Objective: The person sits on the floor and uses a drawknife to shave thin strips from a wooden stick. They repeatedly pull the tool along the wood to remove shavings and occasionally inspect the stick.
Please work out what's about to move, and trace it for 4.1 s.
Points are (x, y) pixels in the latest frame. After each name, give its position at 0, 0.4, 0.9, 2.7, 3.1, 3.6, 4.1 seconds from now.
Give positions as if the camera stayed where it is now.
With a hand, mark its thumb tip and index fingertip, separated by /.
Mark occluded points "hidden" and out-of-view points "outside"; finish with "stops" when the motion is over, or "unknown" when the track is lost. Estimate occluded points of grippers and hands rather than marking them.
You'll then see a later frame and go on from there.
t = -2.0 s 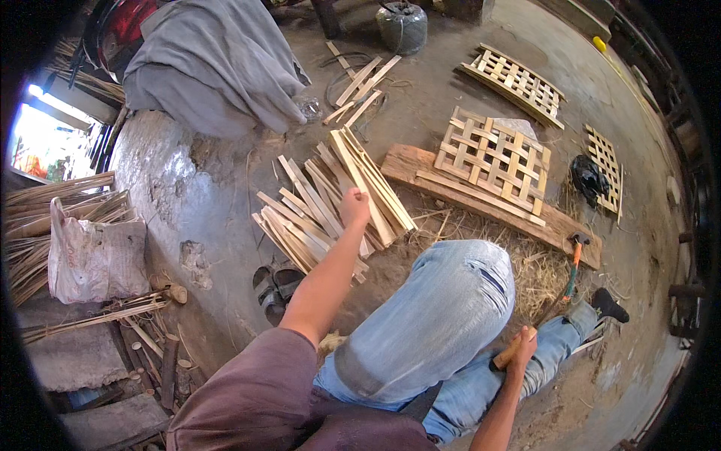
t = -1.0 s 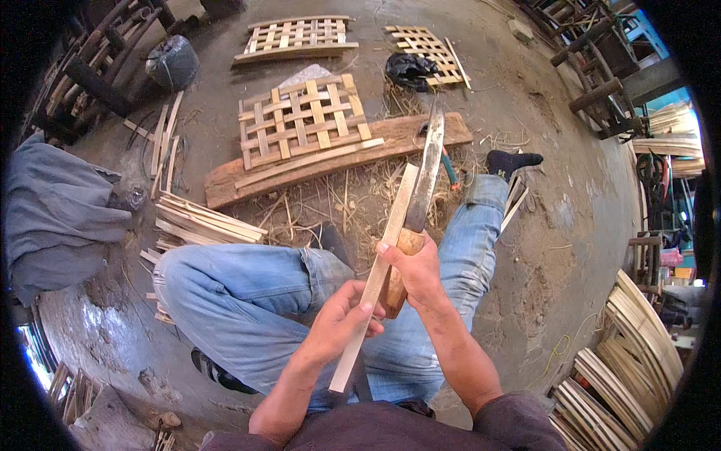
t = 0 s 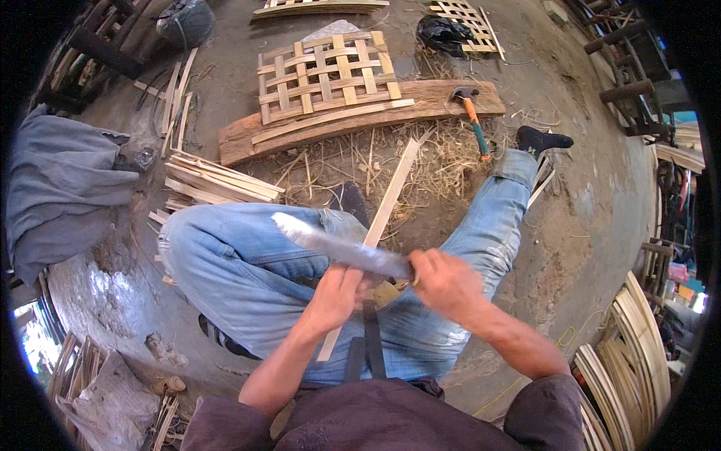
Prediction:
large knife with wooden handle: (366, 258) (418, 194) (425, 177) (389, 238) (374, 277) (392, 228) (388, 240)
flat pale bamboo strip: (371, 246) (373, 271) (375, 290) (378, 296) (368, 290) stops
left hand: (362, 263)/(375, 266) (368, 282)/(386, 289) (380, 273)/(403, 276) (385, 290)/(394, 295) (375, 279)/(386, 288) (375, 282)/(382, 298) (375, 283)/(383, 294)
right hand: (417, 277)/(417, 258) (450, 239)/(453, 232) (401, 218)/(412, 203) (437, 258)/(439, 250) (428, 279)/(429, 270) (440, 253)/(444, 245) (441, 249)/(443, 241)

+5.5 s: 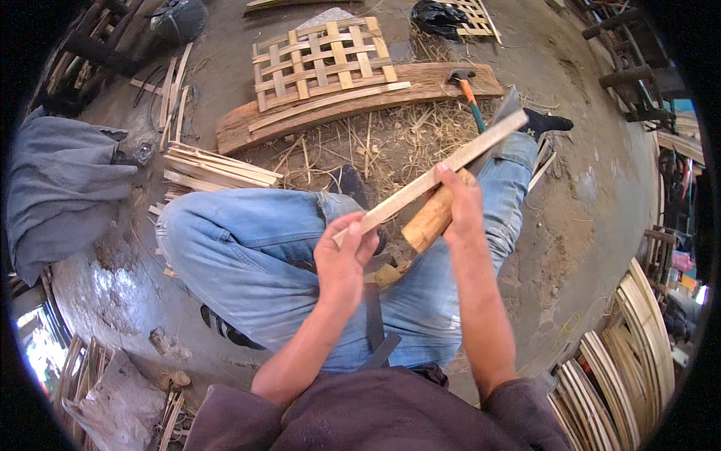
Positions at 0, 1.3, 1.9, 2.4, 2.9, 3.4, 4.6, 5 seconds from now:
large knife with wooden handle: (467, 175) (427, 176) (404, 222) (368, 265) (370, 247) (378, 250) (397, 247) (420, 187)
flat pale bamboo strip: (431, 178) (401, 218) (400, 212) (382, 206) (381, 201) (392, 212) (387, 220) (388, 255)
left hand: (353, 224)/(356, 216) (380, 282)/(390, 293) (373, 294)/(384, 304) (364, 281)/(373, 283) (366, 274)/(378, 273) (373, 285)/(385, 283) (359, 296)/(367, 309) (377, 298)/(391, 305)
right hand: (439, 168)/(438, 167) (395, 217)/(402, 206) (460, 221)/(463, 211) (420, 283)/(423, 274) (423, 269)/(425, 259) (430, 260)/(431, 255) (441, 259)/(444, 251) (390, 225)/(403, 214)

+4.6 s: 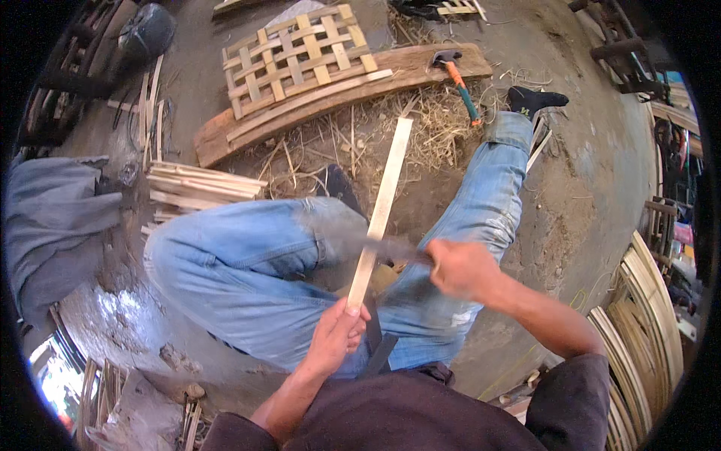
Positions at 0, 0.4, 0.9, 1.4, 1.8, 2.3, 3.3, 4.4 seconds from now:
large knife with wooden handle: (392, 249) (411, 186) (385, 295) (402, 235) (413, 211) (409, 251) (449, 195) (362, 313)
flat pale bamboo strip: (379, 223) (382, 262) (385, 260) (386, 263) (387, 273) (382, 267) (380, 278) (362, 250)
left hand: (356, 306)/(365, 318) (373, 306)/(390, 311) (372, 303)/(382, 312) (377, 311)/(386, 318) (373, 324)/(382, 331) (367, 322)/(376, 329) (369, 330)/(385, 320) (354, 310)/(365, 308)
right hand: (439, 258)/(441, 249) (381, 231)/(395, 215) (441, 291)/(442, 281) (446, 263)/(450, 252) (456, 233)/(459, 221) (447, 250)/(452, 239) (457, 219)/(462, 209) (417, 322)/(417, 308)

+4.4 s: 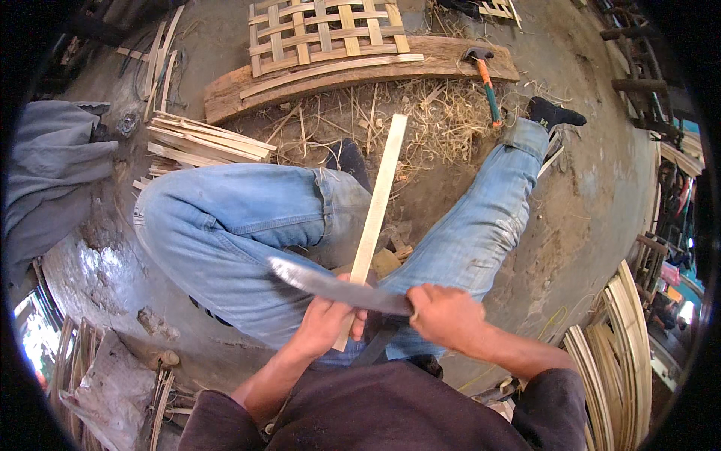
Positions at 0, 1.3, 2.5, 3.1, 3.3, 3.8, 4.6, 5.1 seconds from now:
large knife with wooden handle: (360, 297) (433, 189) (450, 166) (362, 278) (419, 192) (344, 301) (515, 136) (446, 163)
flat pale bamboo strip: (372, 231) (390, 245) (386, 259) (394, 211) (400, 231) (378, 217) (388, 221) (393, 215)
left hand: (355, 293)/(366, 292) (335, 319)/(346, 329) (372, 263)/(404, 268) (348, 288)/(358, 294) (345, 297)/(353, 306) (340, 283)/(340, 308) (336, 312)/(332, 337) (371, 299)/(370, 282)
right hand: (415, 313)/(418, 299) (447, 232)/(459, 221) (414, 186)/(420, 180) (414, 290)/(422, 278) (460, 223)/(466, 217) (406, 298)/(406, 288) (512, 152)/(515, 149) (400, 196)/(411, 186)

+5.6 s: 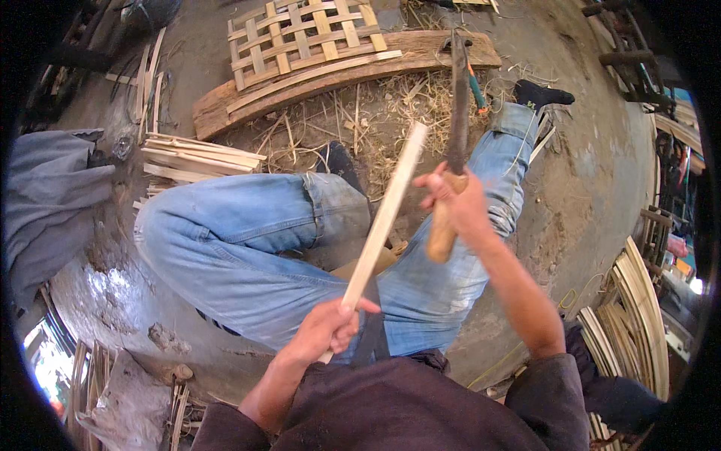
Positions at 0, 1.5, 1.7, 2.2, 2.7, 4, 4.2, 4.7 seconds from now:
large knife with wooden handle: (457, 147) (384, 208) (415, 164) (411, 168) (404, 156) (444, 226) (550, 185) (535, 170)
flat pale bamboo strip: (375, 242) (356, 272) (356, 273) (357, 273) (359, 266) (425, 222) (541, 183) (546, 156)
left hand: (351, 308)/(374, 310) (363, 261)/(379, 255) (363, 264)/(380, 259) (362, 267)/(381, 262) (364, 256)/(369, 234) (397, 189)/(400, 178) (392, 199)/(395, 190) (268, 201)/(276, 174)
right hand: (425, 181)/(431, 177) (429, 246)/(433, 238) (446, 219)/(451, 211) (439, 224)/(443, 209) (443, 203)/(449, 194) (414, 251)/(418, 247) (525, 206)/(525, 207) (525, 177)/(524, 178)

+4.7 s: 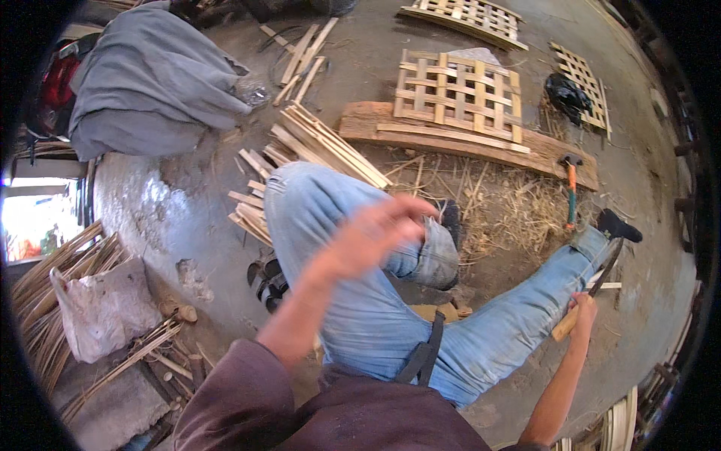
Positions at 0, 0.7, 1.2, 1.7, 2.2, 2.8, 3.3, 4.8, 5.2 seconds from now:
large knife with wooden handle: (591, 291) (581, 282) (541, 259) (524, 274) (603, 270) (526, 269) (513, 287) (490, 235) (503, 210)
bamboo strip with a node: hidden (300, 131) (419, 115) (446, 172) (487, 268) (467, 176) (496, 204) (554, 209) (563, 218)
left hand: (416, 222)/(428, 205) (309, 138)/(316, 132) (400, 125)/(416, 123) (421, 157)/(438, 151) (401, 271)/(395, 259) (469, 157)/(477, 145) (491, 153)/(502, 144) (549, 181)/(535, 186) (560, 201)/(543, 200)
right hand: (581, 294)/(580, 295) (567, 289)/(567, 291) (523, 278)/(513, 281) (476, 296)/(489, 290) (575, 280)/(581, 270) (500, 278)/(507, 280) (483, 306)/(490, 296) (488, 240)/(493, 236) (485, 245)/(491, 241)

